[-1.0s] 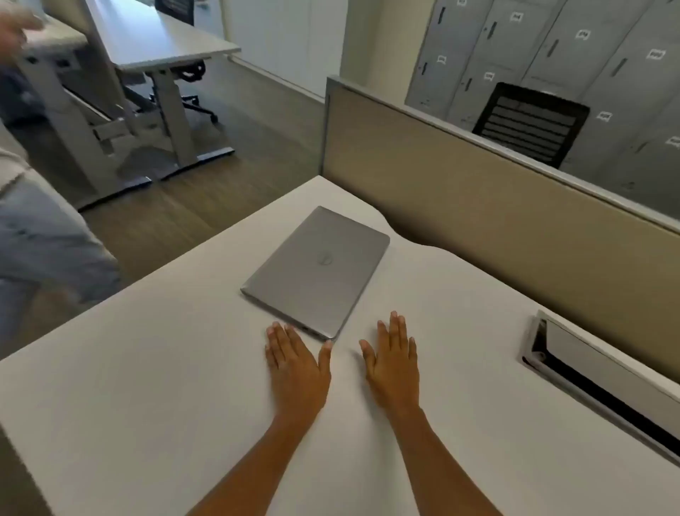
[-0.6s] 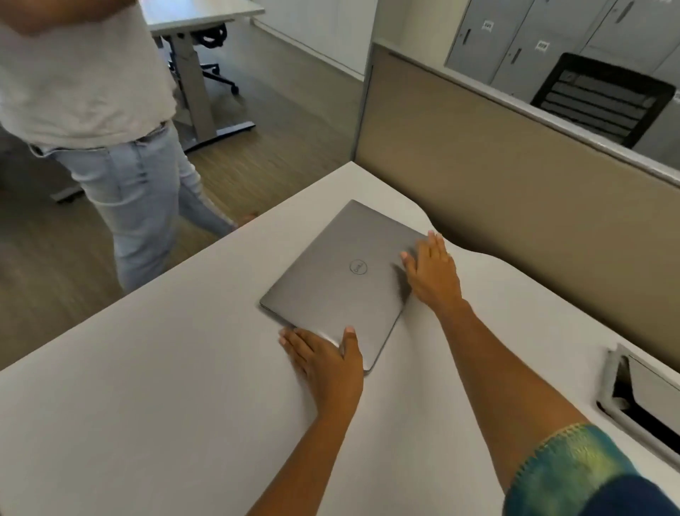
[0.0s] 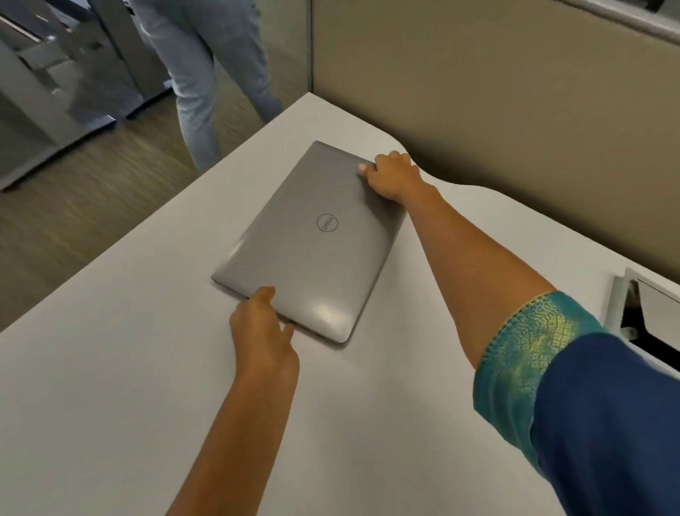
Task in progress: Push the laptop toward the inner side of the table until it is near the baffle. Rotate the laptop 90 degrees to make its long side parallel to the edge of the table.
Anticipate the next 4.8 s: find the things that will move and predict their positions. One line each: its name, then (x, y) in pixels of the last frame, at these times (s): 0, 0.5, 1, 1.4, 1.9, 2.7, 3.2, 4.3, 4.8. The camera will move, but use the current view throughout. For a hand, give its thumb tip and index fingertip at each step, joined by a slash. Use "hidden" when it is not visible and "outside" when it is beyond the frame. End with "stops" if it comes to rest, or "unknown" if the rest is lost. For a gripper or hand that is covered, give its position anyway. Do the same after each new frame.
closed silver Dell laptop: (324, 229) (351, 267) (441, 360) outside outside outside outside outside outside
left hand: (280, 290)/(270, 276) (263, 294)/(260, 287) (335, 344)/(331, 340) (485, 440)/(459, 414) outside outside outside outside outside
right hand: (363, 166)/(380, 168) (421, 221)/(432, 232) (539, 345)/(547, 364) outside outside outside outside outside outside

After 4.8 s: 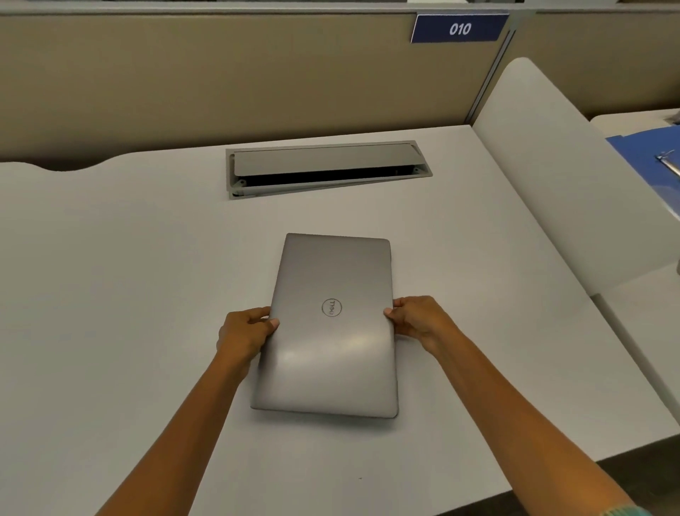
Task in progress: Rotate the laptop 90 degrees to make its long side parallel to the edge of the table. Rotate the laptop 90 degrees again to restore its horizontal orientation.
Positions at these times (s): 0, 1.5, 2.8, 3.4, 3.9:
left hand: (276, 319)/(266, 310) (321, 242)/(319, 221) (240, 312)/(235, 300) (244, 341)/(239, 327) (244, 346)/(240, 331)
right hand: (384, 315)/(386, 310) (336, 418)/(329, 427) (412, 325)/(407, 328) (416, 301)/(418, 305) (419, 306)/(424, 315)

